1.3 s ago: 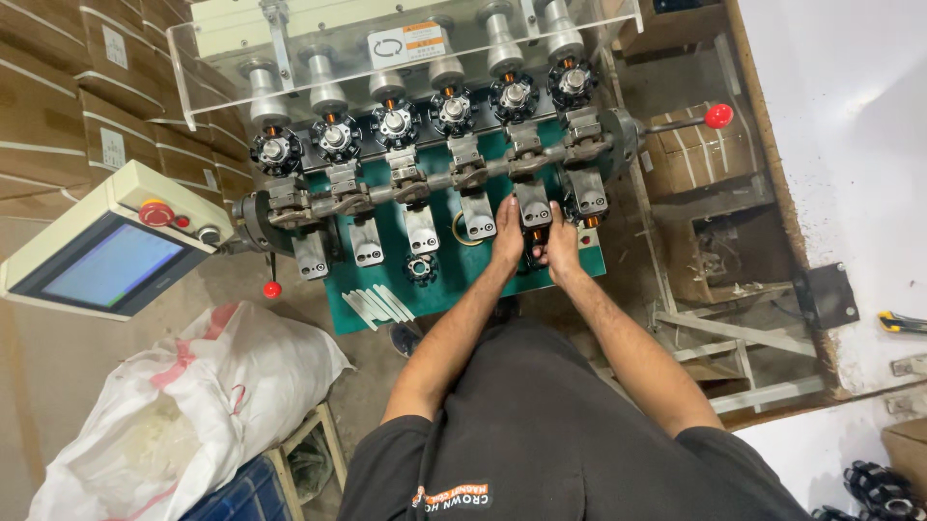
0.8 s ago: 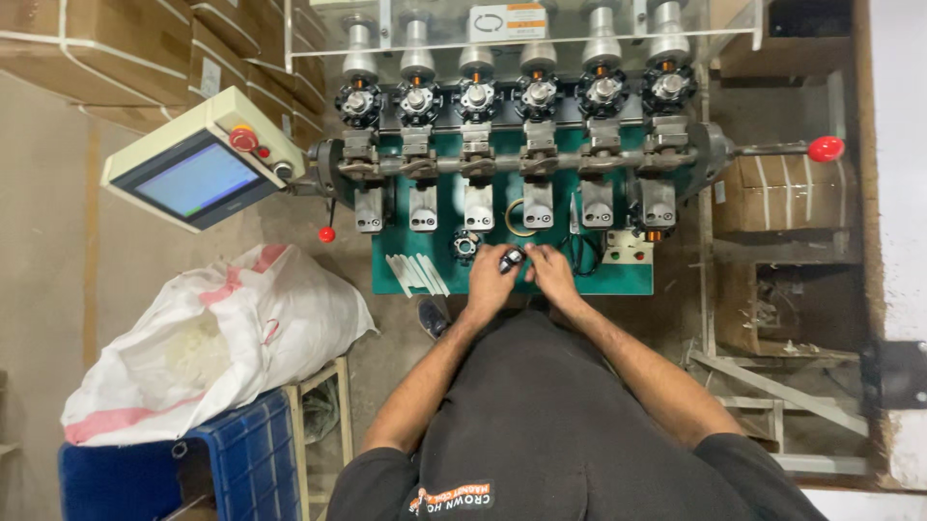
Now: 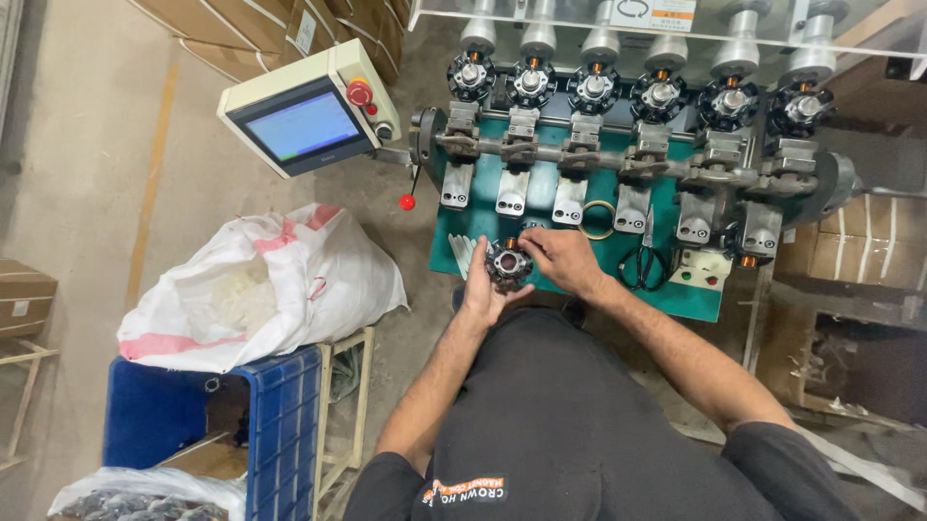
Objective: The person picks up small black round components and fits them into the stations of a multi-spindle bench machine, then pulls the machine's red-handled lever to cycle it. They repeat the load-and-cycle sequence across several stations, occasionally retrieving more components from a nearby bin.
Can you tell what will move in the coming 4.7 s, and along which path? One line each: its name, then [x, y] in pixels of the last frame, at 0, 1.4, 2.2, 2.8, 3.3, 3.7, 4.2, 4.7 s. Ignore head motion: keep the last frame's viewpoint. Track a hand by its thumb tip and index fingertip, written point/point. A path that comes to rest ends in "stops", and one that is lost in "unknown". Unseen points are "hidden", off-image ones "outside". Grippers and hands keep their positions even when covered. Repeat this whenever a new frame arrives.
black round stator with copper winding: [508, 265] [467, 262] [468, 289] [506, 265] [520, 296] [541, 242] stops
left hand: [483, 241]/[513, 247] [468, 253]/[469, 250] [478, 292]/[465, 269] [517, 277]/[512, 240] [524, 281]/[525, 280] [532, 240]/[532, 239] [637, 262]/[637, 261] [714, 218]/[704, 224]
right hand: [521, 246]/[520, 239] [517, 294]/[519, 295] [496, 274]/[503, 284] [536, 273]/[534, 258] [528, 289]/[538, 289] [554, 244]/[551, 243] [749, 300]/[737, 291] [764, 241]/[729, 251]

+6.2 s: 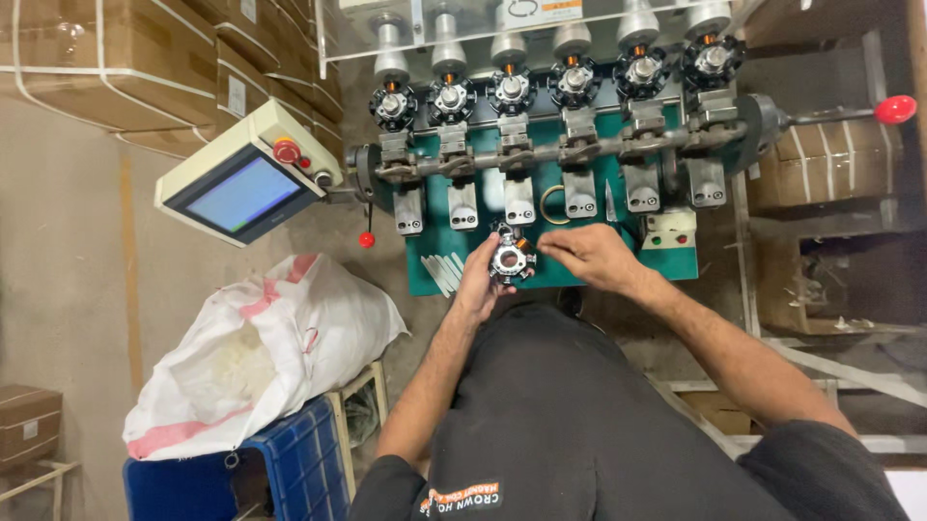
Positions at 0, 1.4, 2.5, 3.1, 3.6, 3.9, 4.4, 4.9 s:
black round stator with copper winding: [507, 234] [507, 234] [507, 234] [514, 247] [553, 280] [706, 391] outside outside
black round stator with copper winding: [510, 260] [438, 311] [520, 296] [516, 236] [561, 272] [721, 377] outside outside
black round stator: [505, 244] [505, 244] [505, 244] [514, 252] [547, 285] [699, 400] outside outside
left hand: [495, 235]/[522, 243] [445, 330]/[433, 299] [518, 299]/[532, 268] [520, 209]/[512, 189] [535, 257]/[543, 258] [538, 256]/[538, 256] [588, 251]/[586, 252] [561, 239]/[560, 239]
right hand: [549, 253]/[543, 243] [466, 283]/[466, 291] [533, 300]/[539, 286] [510, 230]/[516, 230] [553, 260]/[548, 272] [714, 372]/[695, 373] outside [919, 457]/[890, 450]

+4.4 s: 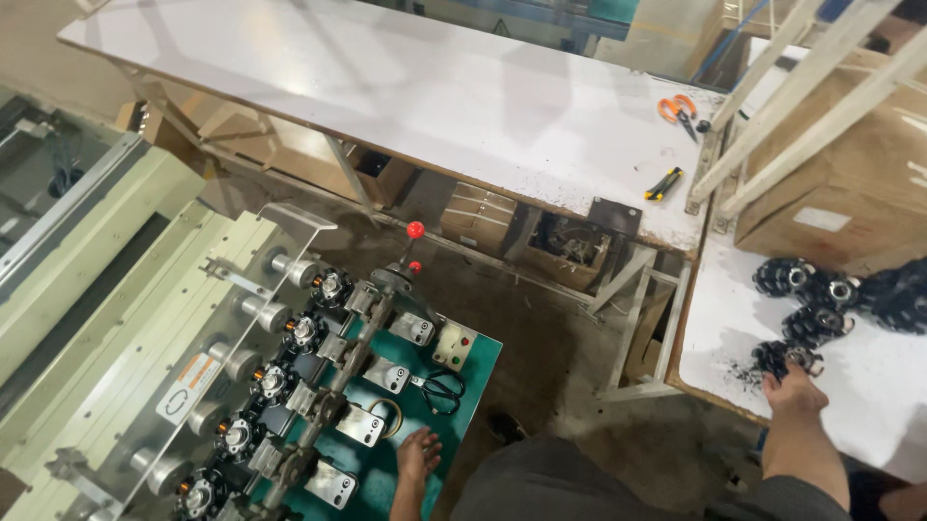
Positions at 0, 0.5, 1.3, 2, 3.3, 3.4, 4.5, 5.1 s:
black round stator with copper winding: [785, 360] [799, 332] hidden hidden hidden hidden hidden hidden
black round stator with copper winding: [802, 362] [827, 321] hidden hidden hidden hidden hidden hidden
black round stator: [768, 359] [770, 337] hidden hidden hidden hidden hidden hidden
left hand: [427, 422]/[430, 420] [405, 438]/[408, 436] outside outside outside outside outside outside
right hand: [792, 353]/[798, 371] [670, 286]/[663, 298] outside outside outside outside outside outside

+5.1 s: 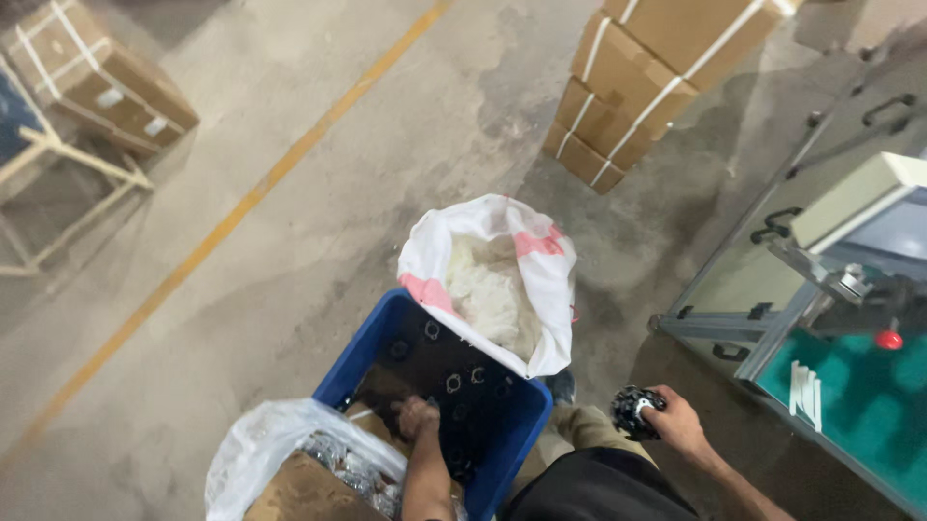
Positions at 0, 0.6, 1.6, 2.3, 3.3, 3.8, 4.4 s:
black round stator: [630, 410] outside outside outside outside outside outside
black round stator: [637, 412] outside outside outside stops
black round stator: [647, 414] outside [926, 498] outside stops
black round stator: hidden [422, 361] [852, 427] [876, 412] [859, 410] stops
black round stator: hidden [425, 372] [859, 438] hidden [892, 425] stops
black round stator: hidden [423, 380] [873, 452] hidden [921, 437] stops
left hand: [429, 405]/[415, 401] [434, 351]/[443, 345] [878, 431]/[868, 409] [902, 422]/[890, 400] outside outside outside
right hand: [644, 408]/[644, 390] outside [926, 478]/outside outside outside outside outside

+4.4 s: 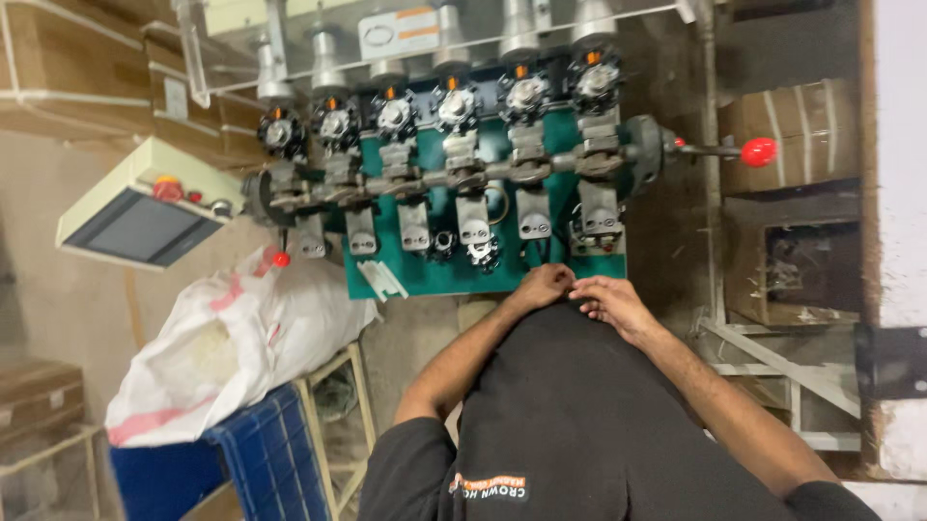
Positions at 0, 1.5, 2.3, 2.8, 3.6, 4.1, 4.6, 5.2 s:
black round stator: [482, 252] [537, 234] stops
black round stator: [484, 258] [484, 258] [488, 258] [481, 235] [472, 237] stops
black round stator: [443, 243] [443, 243] [443, 243] [443, 243] [437, 242] [460, 270] [424, 247] [412, 242]
left hand: [574, 279]/[573, 273] [535, 217]/[563, 220] [468, 238]/[466, 228] [472, 203]/[510, 206] [482, 237]/[473, 219] [454, 240]/[472, 250] [408, 226]/[437, 224] [488, 272]/[504, 276]
right hand: [581, 288]/[575, 284] [553, 259]/[547, 253] [499, 263]/[493, 269] [490, 245]/[487, 245] [493, 255]/[483, 260] [480, 266]/[482, 262] [450, 256]/[445, 257] [474, 297]/[471, 296]

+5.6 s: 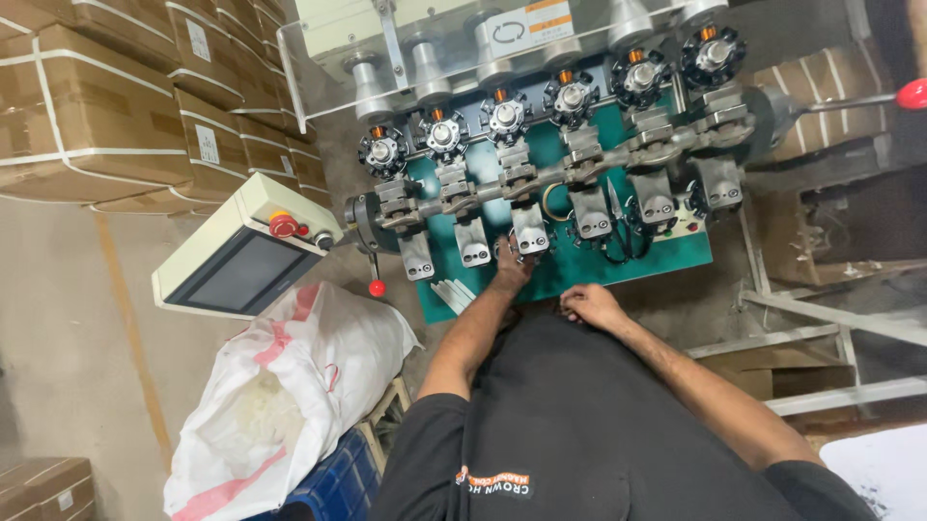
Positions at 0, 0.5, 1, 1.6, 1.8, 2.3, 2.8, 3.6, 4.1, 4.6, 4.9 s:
black round stator: [521, 253] [535, 271] [471, 262] [476, 260] [474, 260] stops
black round stator: [505, 254] [505, 254] [505, 254] [505, 254] [505, 254] [518, 276] [433, 270] [433, 260] [424, 272] stops
red-handled machine lever: [913, 94] hidden hidden hidden hidden hidden hidden hidden [897, 63] [853, 75] [853, 73]
left hand: [539, 256]/[540, 235] [507, 268]/[542, 272] [444, 246]/[474, 235] [467, 236]/[482, 235] [494, 265]/[481, 243] [534, 260]/[514, 254] [407, 258]/[441, 247] [408, 237]/[442, 233] [608, 364]/[608, 353] outside outside
right hand: [561, 300]/[556, 299] [542, 284]/[546, 274] [472, 269]/[474, 268] [500, 294]/[492, 287] [555, 293]/[548, 292] [521, 289]/[522, 280] [445, 279]/[443, 280] [511, 249]/[501, 245] [856, 57]/[861, 70] [822, 50]/[860, 65] [821, 47]/[858, 64]

